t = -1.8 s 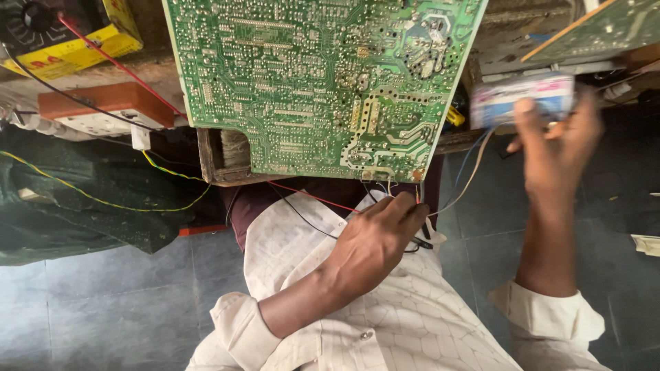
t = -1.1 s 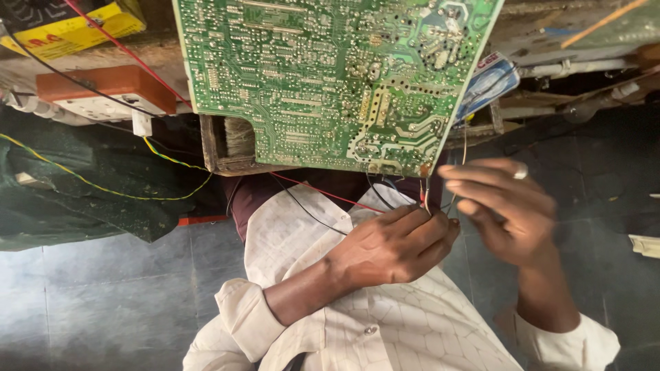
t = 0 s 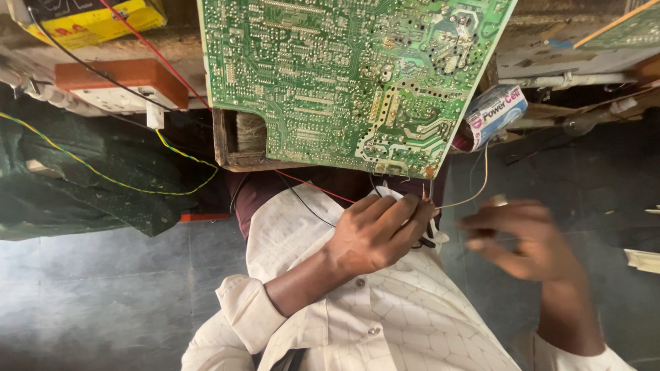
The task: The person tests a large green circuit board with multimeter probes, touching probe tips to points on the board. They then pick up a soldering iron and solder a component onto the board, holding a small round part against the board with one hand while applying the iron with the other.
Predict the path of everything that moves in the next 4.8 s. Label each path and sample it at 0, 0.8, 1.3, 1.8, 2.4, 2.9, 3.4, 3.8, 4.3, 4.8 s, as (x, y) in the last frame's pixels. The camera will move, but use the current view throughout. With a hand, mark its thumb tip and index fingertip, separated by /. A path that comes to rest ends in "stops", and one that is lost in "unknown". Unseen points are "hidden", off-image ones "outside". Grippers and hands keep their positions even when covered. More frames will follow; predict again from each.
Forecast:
red multimeter probe: (426, 196) (434, 217) (432, 223) (422, 214) (424, 212) (429, 217) stops
left hand: (416, 218)/(428, 202) (415, 198)/(413, 180) (407, 185)/(402, 174) (402, 185)/(399, 176) (396, 185)/(393, 173) (387, 169)/(383, 154) (390, 159)/(389, 149) (393, 161)/(393, 152) (397, 163)/(397, 154) (400, 168)/(399, 155)
right hand: (468, 233)/(460, 220) (446, 224)/(443, 210) (425, 219)/(428, 206) (406, 229)/(413, 219) (414, 240)/(404, 234) (471, 198)/(469, 187) (469, 161)/(476, 153) (450, 153)/(456, 141) (448, 152)/(452, 142) (443, 152)/(447, 142)

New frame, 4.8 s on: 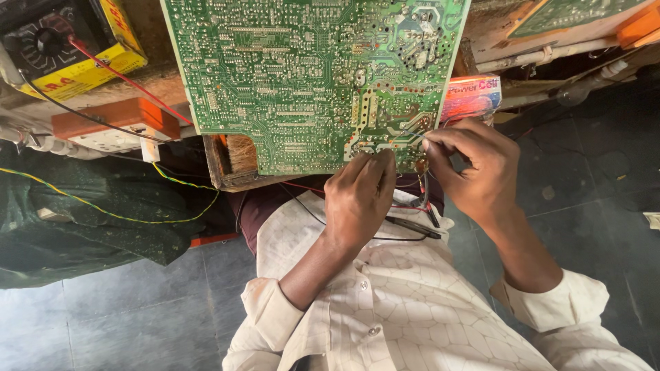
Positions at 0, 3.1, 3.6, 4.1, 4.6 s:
left hand: (391, 164)/(388, 152) (403, 213)/(416, 206) (401, 217)/(413, 204) (195, 158)/(191, 150) (268, 210)/(268, 205)
right hand: (430, 142)/(431, 132) outside (595, 13)/outside unknown

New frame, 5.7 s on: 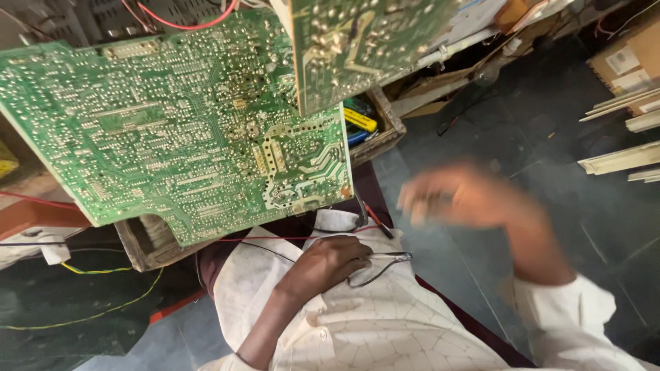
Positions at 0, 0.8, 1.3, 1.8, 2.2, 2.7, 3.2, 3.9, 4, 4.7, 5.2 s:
grey and black pen-shaped probe with black cable: (386, 256) (305, 273) (306, 245) (338, 232) (463, 188) (403, 218) (397, 217) (398, 216) (397, 216) (425, 159) (403, 139)
small round yellow flux tin: hidden hidden (354, 251) (339, 250) (331, 226) (319, 221) (324, 224) (327, 224) (328, 224) (336, 228) (335, 224)
left hand: (365, 266)/(368, 254) (341, 254)/(343, 229) (317, 232)/(332, 182) (364, 245)/(332, 190) (344, 250)/(328, 195) (342, 236)/(292, 196) (345, 237)/(296, 199) (349, 240)/(298, 198) (350, 241)/(299, 199) (359, 245)/(321, 205) (357, 242)/(324, 205)

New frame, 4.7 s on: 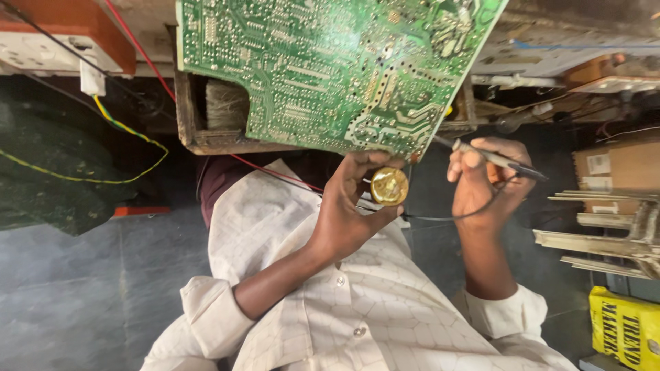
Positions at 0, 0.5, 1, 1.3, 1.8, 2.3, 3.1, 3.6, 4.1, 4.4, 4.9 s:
grey and black pen-shaped probe with black cable: (493, 159) (478, 134) (476, 133) (473, 136) (474, 133) (475, 135) (454, 155) (449, 157) (455, 151) (449, 147) (456, 148)
right hand: (473, 158)/(481, 147) (466, 143)/(472, 119) (464, 140)/(470, 118) (462, 142)/(467, 121) (463, 141)/(469, 119) (462, 140)/(467, 120) (437, 148)/(448, 135) (435, 143)/(445, 134) (443, 140)/(451, 130) (435, 139)/(443, 130) (440, 140)/(449, 127)

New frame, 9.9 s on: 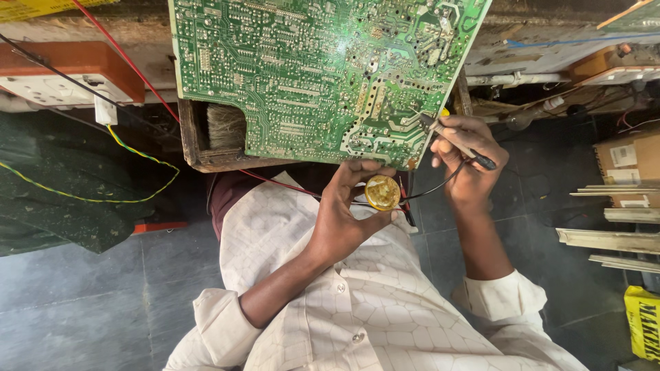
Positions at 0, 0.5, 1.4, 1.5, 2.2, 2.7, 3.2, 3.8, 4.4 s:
grey and black pen-shaped probe with black cable: (456, 141) (460, 136) (466, 131) (470, 131) (466, 130) (468, 130) (469, 132) (445, 149) (414, 143)
right hand: (442, 144)/(448, 133) (451, 144)/(457, 124) (457, 140)/(460, 119) (459, 139)/(462, 118) (454, 137)/(456, 118) (456, 136)/(458, 118) (458, 138)/(460, 119) (429, 155)/(439, 135) (406, 145)/(408, 132)

